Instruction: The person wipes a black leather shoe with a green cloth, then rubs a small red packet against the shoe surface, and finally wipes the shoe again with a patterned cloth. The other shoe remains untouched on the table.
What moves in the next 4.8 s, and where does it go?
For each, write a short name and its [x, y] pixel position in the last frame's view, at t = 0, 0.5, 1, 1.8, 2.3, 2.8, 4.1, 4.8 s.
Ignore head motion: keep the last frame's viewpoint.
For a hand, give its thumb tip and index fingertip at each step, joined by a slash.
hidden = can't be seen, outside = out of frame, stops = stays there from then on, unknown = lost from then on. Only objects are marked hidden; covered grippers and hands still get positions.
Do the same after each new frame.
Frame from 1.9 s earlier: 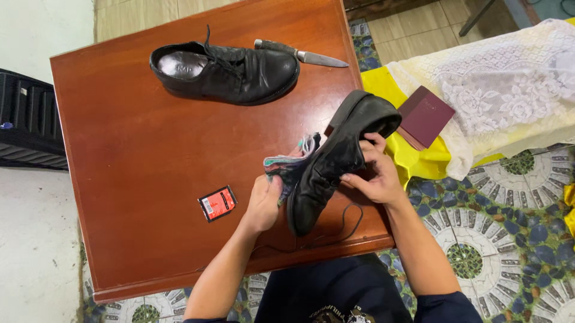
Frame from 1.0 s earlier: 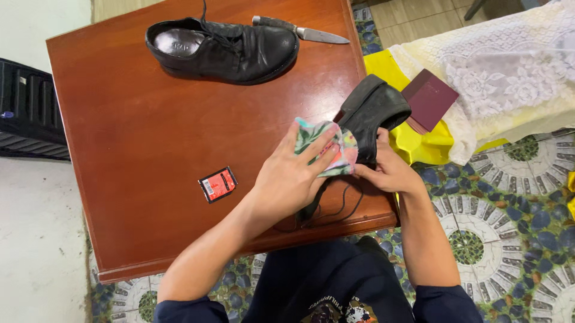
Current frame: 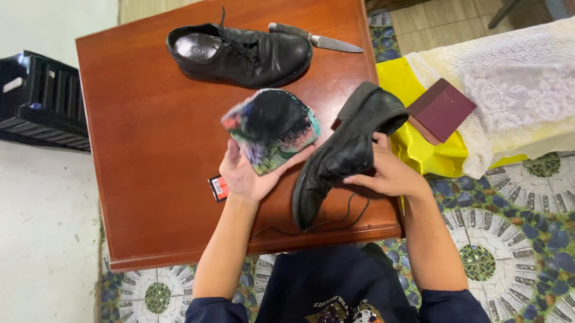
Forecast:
black leather shoe without laces: [346, 151] [349, 143] [348, 138] [352, 129] [338, 135] [345, 153] [355, 134] [342, 159]
floral patterned cloth: [271, 128] [312, 153] [306, 152] [317, 130] [296, 150] [345, 118] [327, 145] [367, 103]
left hand: [227, 140]/[268, 110] [307, 188]/[318, 154] [316, 188]/[324, 160] [319, 165]/[328, 137] [292, 179]/[301, 154] [341, 142]/[355, 119] [317, 181]/[331, 157] [371, 131]/[378, 111]
right hand: [346, 184]/[341, 164] [345, 170]/[343, 160] [339, 162]/[335, 153] [339, 160]/[333, 146] [337, 158]/[332, 146] [344, 173]/[342, 155] [334, 169]/[334, 152] [325, 180]/[327, 151]

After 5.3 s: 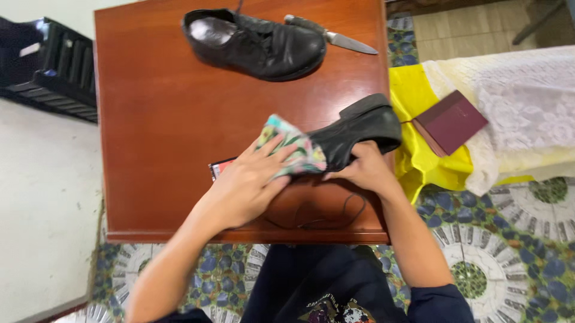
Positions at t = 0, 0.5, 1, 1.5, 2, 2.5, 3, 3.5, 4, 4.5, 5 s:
black leather shoe without laces: [334, 145] [302, 144] [301, 151] [298, 148] [290, 149] [321, 159] [314, 169] [324, 163] [315, 132] [324, 144] [315, 140]
floral patterned cloth: [291, 148] [227, 174] [258, 166] [260, 154] [240, 185] [212, 154] [222, 146] [241, 115] [246, 107] [254, 108] [221, 117]
left hand: [286, 179]/[296, 155] [210, 192]/[227, 170] [257, 189]/[259, 164] [261, 176]/[266, 152] [222, 202]/[233, 189] [192, 170]/[214, 162] [208, 175]/[222, 154] [232, 144]/[246, 121] [247, 142]/[257, 111] [255, 138]/[273, 111] [221, 139]/[235, 118]
right hand: [323, 174]/[326, 153] [294, 135]/[300, 139] [272, 129]/[289, 143] [271, 129]/[283, 146] [266, 135]/[281, 140] [323, 173]/[324, 150] [299, 201]/[299, 162] [288, 203]/[292, 153] [295, 182]/[296, 127] [311, 162]/[298, 137] [333, 137]/[300, 135]

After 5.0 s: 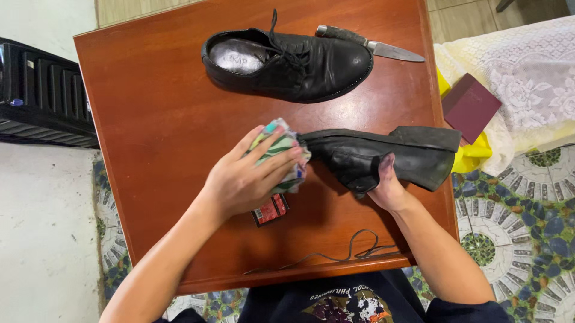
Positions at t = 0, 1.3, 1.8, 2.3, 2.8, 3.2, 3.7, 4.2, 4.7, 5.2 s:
black leather shoe without laces: [367, 159] [370, 160] [367, 156] [357, 145] [352, 143] [348, 141] [348, 139] [352, 145] [354, 146] [350, 149]
floral patterned cloth: [279, 156] [348, 148] [306, 144] [294, 131] [304, 153] [263, 142] [288, 154] [297, 130] [271, 167] [295, 133]
left hand: [280, 179]/[300, 156] [339, 178]/[357, 147] [306, 165]/[315, 139] [305, 157]/[307, 125] [307, 174]/[310, 150] [279, 163]/[279, 138] [298, 179]/[298, 154] [306, 158]/[307, 127] [277, 191]/[273, 161] [314, 156]/[305, 127]
right hand: [393, 157]/[344, 153] [396, 165]/[347, 145] [419, 143]/[350, 132] [399, 124]/[331, 125] [399, 114]/[327, 118] [384, 114]/[325, 121] [378, 111]/[323, 122] [377, 124]/[327, 126] [379, 126]/[335, 129] [368, 129]/[324, 128]

